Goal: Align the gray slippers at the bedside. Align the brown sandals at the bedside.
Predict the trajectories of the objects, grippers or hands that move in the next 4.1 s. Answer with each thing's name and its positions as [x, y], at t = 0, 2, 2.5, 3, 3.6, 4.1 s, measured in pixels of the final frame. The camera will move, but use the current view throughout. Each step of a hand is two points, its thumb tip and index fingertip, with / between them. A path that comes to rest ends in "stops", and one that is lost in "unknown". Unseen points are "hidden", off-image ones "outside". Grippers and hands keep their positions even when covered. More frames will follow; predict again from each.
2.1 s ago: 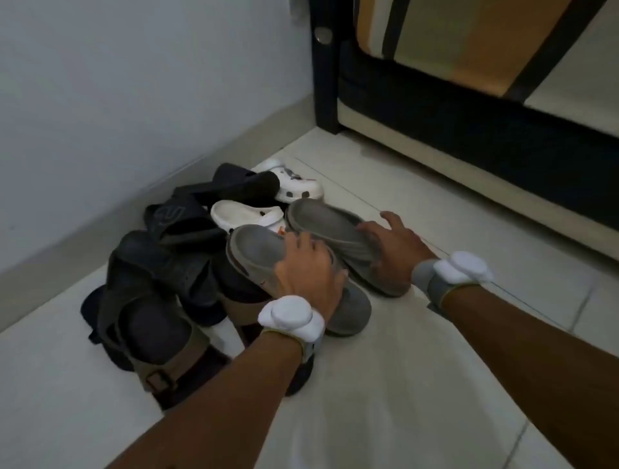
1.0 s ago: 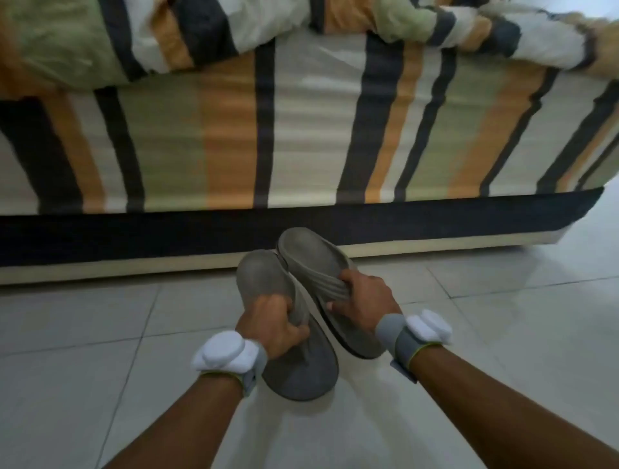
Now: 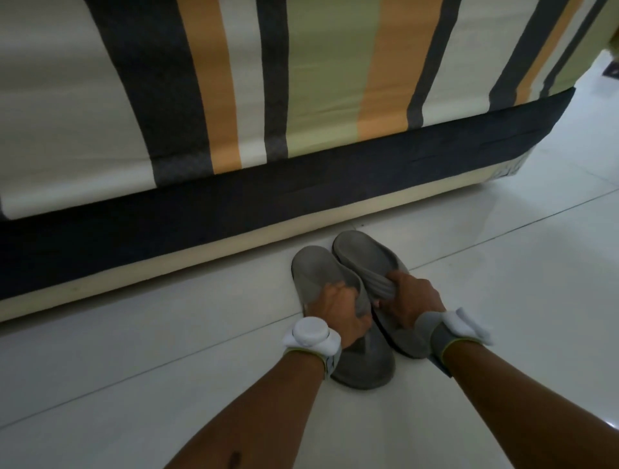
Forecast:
brown buckled sandal: hidden hidden outside [168, 385] [179, 369] hidden
brown buckled sandal: hidden hidden outside [226, 372] [213, 362] hidden

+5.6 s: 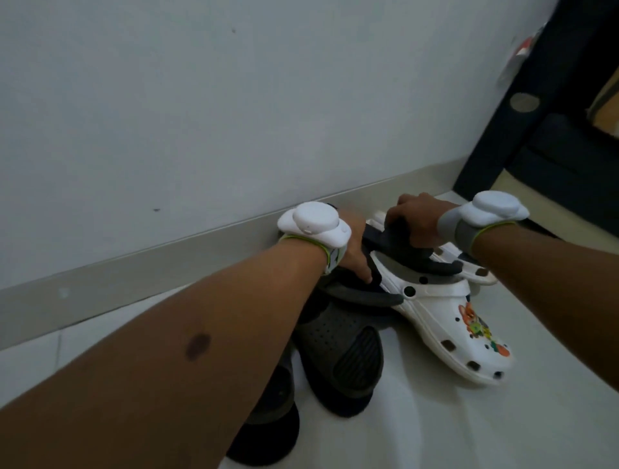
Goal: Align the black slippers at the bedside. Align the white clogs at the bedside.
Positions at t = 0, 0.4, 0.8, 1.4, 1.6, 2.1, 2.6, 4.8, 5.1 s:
black slide slipper: [350, 280] [410, 261] hidden hidden hidden hidden outside hidden hidden
black slide slipper: [406, 251] [488, 225] hidden hidden hidden hidden hidden hidden hidden
white clog with charms: [445, 319] [445, 319] [445, 319] hidden hidden hidden hidden [489, 332] outside
white clog with charms: [459, 263] [459, 263] hidden hidden hidden hidden hidden [504, 243] outside
left hand: [376, 275]/[351, 258] [414, 282]/[416, 205] outside unknown
right hand: [406, 234]/[383, 225] [521, 247]/[475, 214] unknown

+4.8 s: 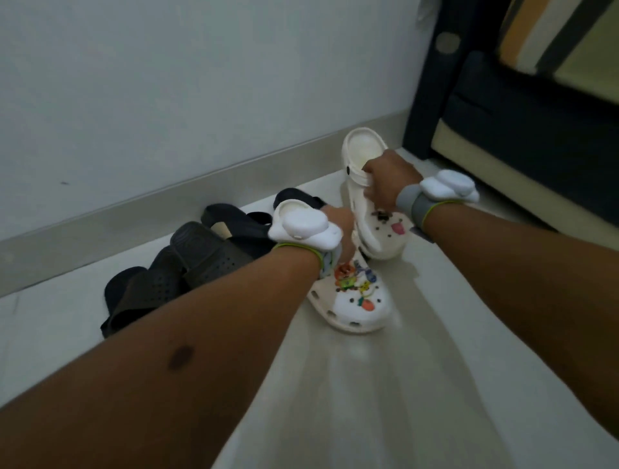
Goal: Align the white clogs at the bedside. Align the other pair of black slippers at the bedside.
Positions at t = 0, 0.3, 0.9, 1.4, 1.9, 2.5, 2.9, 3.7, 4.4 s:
white clog with charms: [339, 273] [460, 267] outside outside outside hidden hidden outside outside
white clog with charms: [373, 193] [607, 272] outside outside outside hidden hidden outside outside
black thong slipper: [237, 227] [237, 227] [237, 227] [237, 227] [237, 227] [237, 227] [254, 244] [456, 228] [590, 326]
black thong slipper: [298, 201] [298, 201] [298, 201] [298, 201] [298, 201] [298, 201] [314, 228] [542, 237] outside
left hand: [347, 241]/[339, 246] [481, 258]/[469, 248] outside outside outside [458, 212]/[452, 187] [285, 213]/[264, 211] [478, 229]/[464, 206] [584, 326]/[583, 305]
right hand: [365, 188]/[365, 175] [567, 253]/[566, 236] outside outside outside [526, 238]/[511, 207] [317, 226]/[312, 201] [542, 228]/[550, 218] outside

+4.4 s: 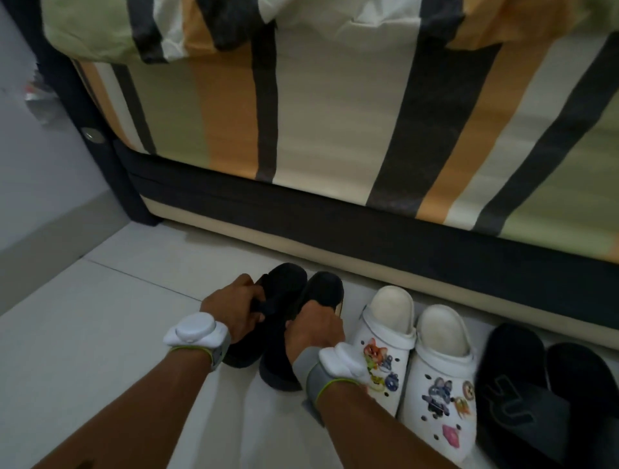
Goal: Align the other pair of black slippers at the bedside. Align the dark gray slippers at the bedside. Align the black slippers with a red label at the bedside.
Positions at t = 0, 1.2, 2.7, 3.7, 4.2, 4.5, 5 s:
black thong slipper: [263, 314] hidden [277, 293] stops
black thong slipper: [303, 331] hidden [313, 304] stops
dark gray perforated slipper: outside outside [186, 284] [228, 260] stops
dark gray perforated slipper: outside outside [223, 298] [262, 275] stops
left hand: [265, 315]/[264, 298] outside [166, 293]/[189, 266] [52, 321]/[61, 293] outside unknown
right hand: [303, 312]/[303, 318] outside [202, 276]/[212, 275] [104, 299]/[111, 279] outside outside outside

